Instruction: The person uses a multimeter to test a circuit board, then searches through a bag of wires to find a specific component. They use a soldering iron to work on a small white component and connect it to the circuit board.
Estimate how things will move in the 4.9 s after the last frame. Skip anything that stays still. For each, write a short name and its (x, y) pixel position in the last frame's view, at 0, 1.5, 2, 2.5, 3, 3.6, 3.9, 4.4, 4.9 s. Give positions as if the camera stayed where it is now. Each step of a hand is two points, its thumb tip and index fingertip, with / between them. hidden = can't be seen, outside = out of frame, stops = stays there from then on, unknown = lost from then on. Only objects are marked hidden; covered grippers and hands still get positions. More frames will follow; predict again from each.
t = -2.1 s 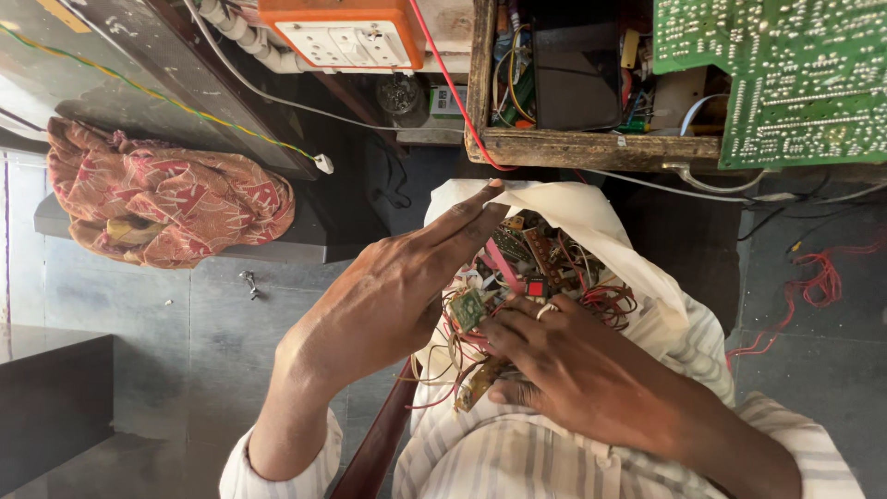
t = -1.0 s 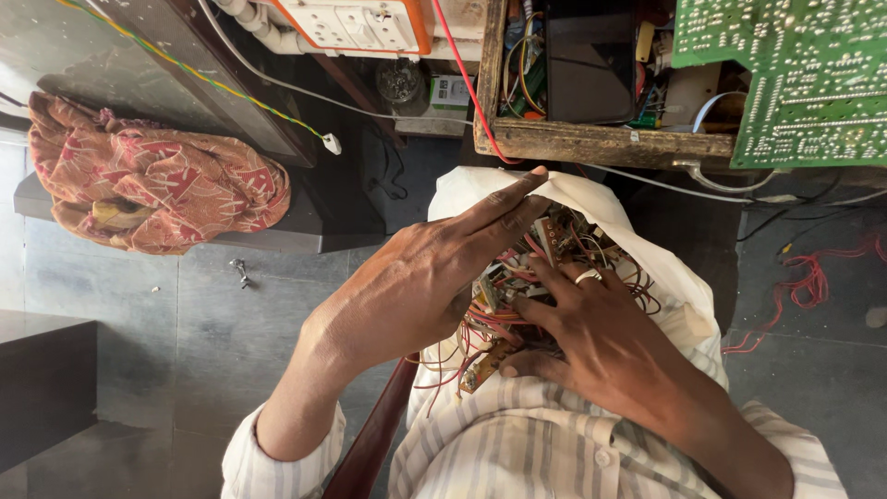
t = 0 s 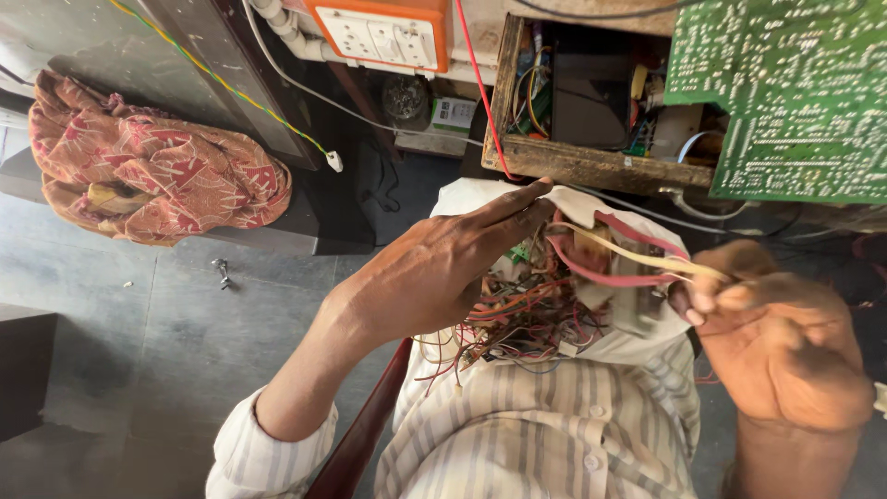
white plastic bag of wires: (547, 284) (567, 265) stops
beige flat cable: (644, 258) (597, 239) (575, 205) (558, 253) (638, 324) (640, 230) (650, 84) (699, 144) (710, 129)
small grey-white rectangular component: (632, 294) (617, 269) (632, 241) (622, 256) (711, 323) (832, 341) (679, 287) (645, 270) (597, 265)
small green circuit board with pink ribbon cable: (589, 274) (586, 278) (586, 278) (606, 307) (630, 342) (685, 327) (693, 333) (684, 327) (692, 323)
left hand: (461, 285)/(540, 214) (546, 202)/(548, 184) (520, 149)/(491, 140) (586, 266)/(555, 241) (562, 189)/(519, 206) (402, 121)/(400, 110) (434, 136)/(433, 126) (593, 216)/(591, 195) (613, 272)/(566, 213)
right hand: (774, 342)/(723, 307) (660, 302)/(656, 261) (651, 302)/(645, 254) (651, 314)/(641, 285) (771, 398)/(764, 365) outside (826, 328)/(805, 310) (784, 289)/(755, 286) (779, 299)/(774, 230)

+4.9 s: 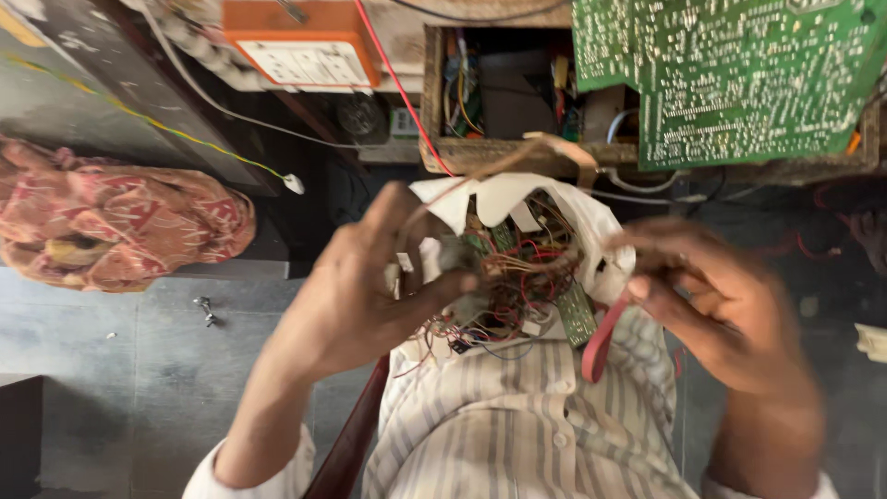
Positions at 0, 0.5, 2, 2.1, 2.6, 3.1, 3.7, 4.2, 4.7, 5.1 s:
beige flat cable: (534, 146) (504, 143) (517, 124) (527, 127) (510, 147) (508, 141) (517, 139) (522, 139) (510, 135) (520, 133)
small grey-white rectangular component: (462, 277) (454, 263) (468, 230) (471, 233) hidden hidden hidden hidden hidden hidden
thin wire with white connector: hidden hidden hidden hidden hidden hidden hidden hidden (571, 222) (642, 232)
left hand: (477, 281)/(428, 234) (476, 258)/(425, 210) (456, 184)/(442, 155) (463, 185)/(445, 159) (484, 212)/(475, 166) (470, 185)/(475, 153) (475, 185)/(481, 152) (477, 182)/(486, 146) (469, 174)/(466, 146) (526, 217)/(511, 173)
right hand: (632, 285)/(618, 223) (585, 351)/(585, 297) (485, 268)/(499, 244) (494, 255)/(511, 233) (480, 316)/(462, 274) (532, 255)/(525, 223) (538, 254)/(529, 221) (531, 233)/(525, 201) (586, 271)/(567, 223) (716, 263)/(686, 216)

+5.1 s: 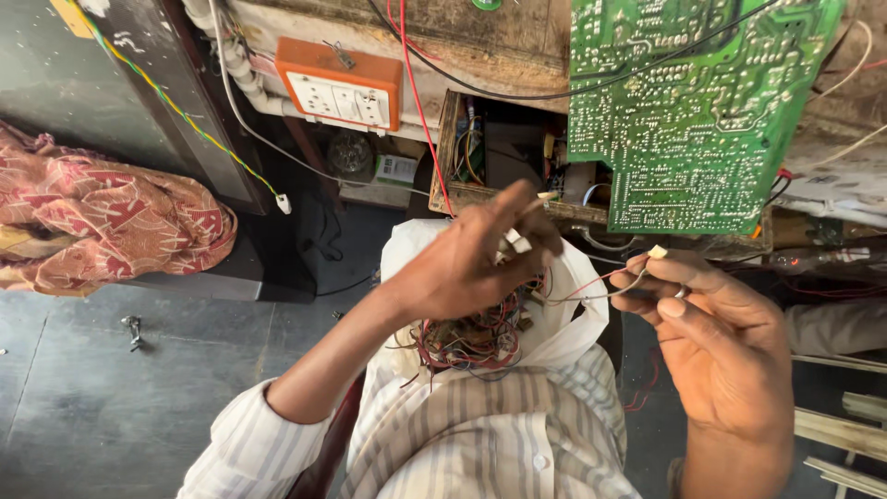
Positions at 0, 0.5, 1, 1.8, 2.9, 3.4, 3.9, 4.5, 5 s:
white plastic bag of wires: (492, 312) (492, 312) (492, 312) (493, 289) (455, 289) (478, 292) (480, 285) (491, 276) (495, 278)
beige flat cable: (546, 197) (555, 205) (558, 178) (559, 188) (546, 190) (578, 200) (576, 197) (567, 192) (565, 190)
left hand: (544, 260)/(536, 225) (567, 305)/(576, 249) (507, 231)/(512, 196) (523, 217)/(528, 183) (503, 210)/(525, 182) (533, 216)/(551, 191) (530, 214)/(547, 182) (519, 203)/(543, 177) (525, 203)/(533, 186)
right hand: (676, 307)/(656, 272) (657, 290)/(651, 244) (505, 329)/(494, 290) (497, 329)/(476, 277) (503, 309)/(480, 265) (517, 292)/(521, 249) (513, 291)/(520, 239) (557, 282)/(552, 265) (576, 284)/(578, 261)

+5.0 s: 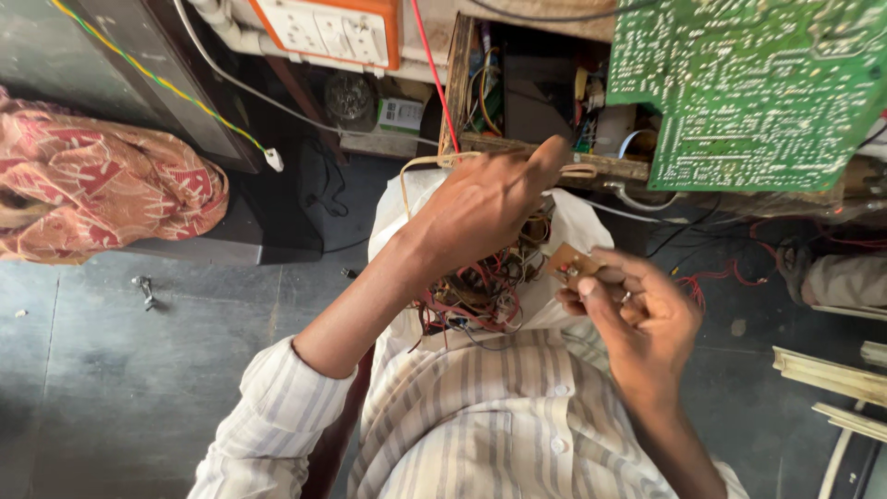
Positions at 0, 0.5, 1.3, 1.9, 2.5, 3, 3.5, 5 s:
white plastic bag of wires: (492, 270) (517, 329) (792, 450) (792, 450) (591, 281) (571, 268) (569, 263) (620, 261)
beige flat cable: (578, 169) (530, 183) (566, 235) (618, 295) (651, 286) (682, 290) (684, 274) hidden
small brown circuit board: (572, 265) (619, 282) (696, 309) (755, 358) (885, 390) outside hidden outside
left hand: (529, 184)/(538, 166) (531, 221)/(509, 218) (567, 375)/(582, 343) (790, 361)/(728, 330) (614, 345)/(630, 250) (558, 278)/(579, 217) (566, 290)/(580, 228) (661, 331)/(685, 276)
right hand: (586, 282)/(589, 253) (642, 318)/(650, 275) (702, 331)/(708, 298) (760, 358)/(772, 320) (865, 383)/outside outside (874, 362)/(870, 370) outside

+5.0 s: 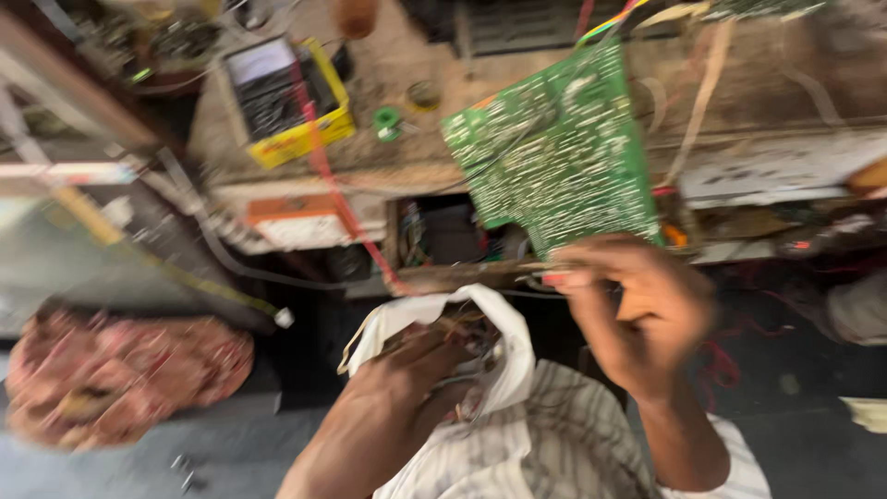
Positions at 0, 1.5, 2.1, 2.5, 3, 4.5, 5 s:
white plastic bag of wires: (450, 353) (456, 311) stops
small grey-white rectangular component: (471, 367) (433, 218) (432, 216) (433, 218) (441, 222) (434, 222) (433, 220)
yellow and red soldering iron: hidden hidden (436, 37) (505, 137) (550, 233) (513, 229) (509, 229)
left hand: (461, 400)/(466, 356) (434, 220)/(408, 226) (436, 235)/(415, 221) (437, 228)/(430, 227) (442, 241)/(443, 238) stops

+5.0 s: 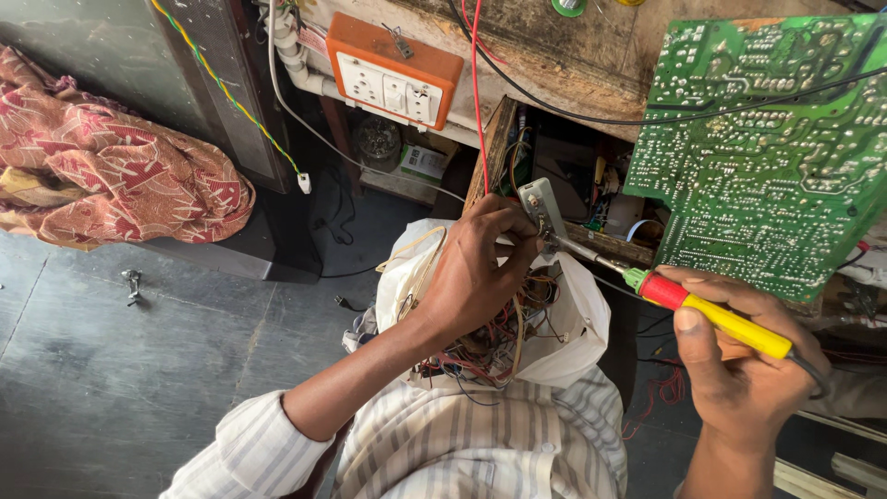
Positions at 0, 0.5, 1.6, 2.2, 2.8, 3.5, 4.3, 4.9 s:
yellow and red soldering iron: (667, 292) (688, 300) (681, 288) (678, 284) (678, 286) (686, 292) (681, 277) (684, 261)
right hand: (692, 308)/(700, 289) (716, 316)/(725, 303) (711, 290)/(699, 289) (708, 288)/(695, 286) (709, 288)/(694, 288) (714, 301)/(707, 291) (710, 283)/(711, 278) (717, 260)/(713, 267)

